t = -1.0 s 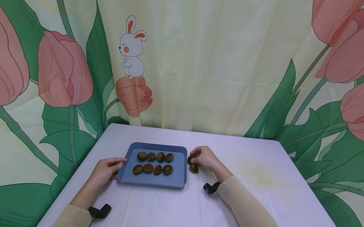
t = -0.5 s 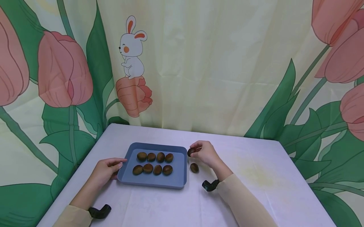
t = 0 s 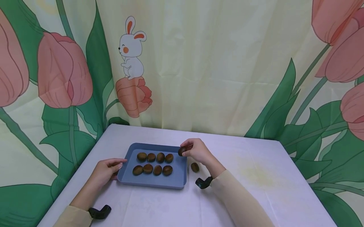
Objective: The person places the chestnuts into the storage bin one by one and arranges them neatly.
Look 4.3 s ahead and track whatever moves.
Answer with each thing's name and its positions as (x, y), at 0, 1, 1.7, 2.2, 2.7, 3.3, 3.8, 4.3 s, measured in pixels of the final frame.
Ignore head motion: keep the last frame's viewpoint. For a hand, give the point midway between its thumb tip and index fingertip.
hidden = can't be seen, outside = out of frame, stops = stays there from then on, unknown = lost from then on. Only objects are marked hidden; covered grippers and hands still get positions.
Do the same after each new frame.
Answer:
dark brown chestnut: (182, 151) (177, 157) (178, 159) stops
right hand: (183, 152) (178, 159) (180, 155) (180, 153) (186, 152) (196, 160) (195, 168) (197, 170)

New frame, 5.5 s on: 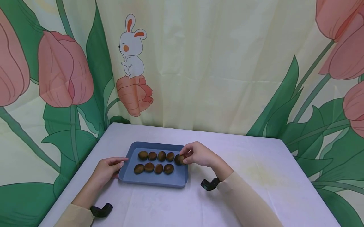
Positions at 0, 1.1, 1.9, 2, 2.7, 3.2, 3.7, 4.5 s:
brown chestnut: (183, 160) (179, 166) stops
right hand: (183, 160) (179, 169) (183, 160) (184, 159) (184, 152) stops

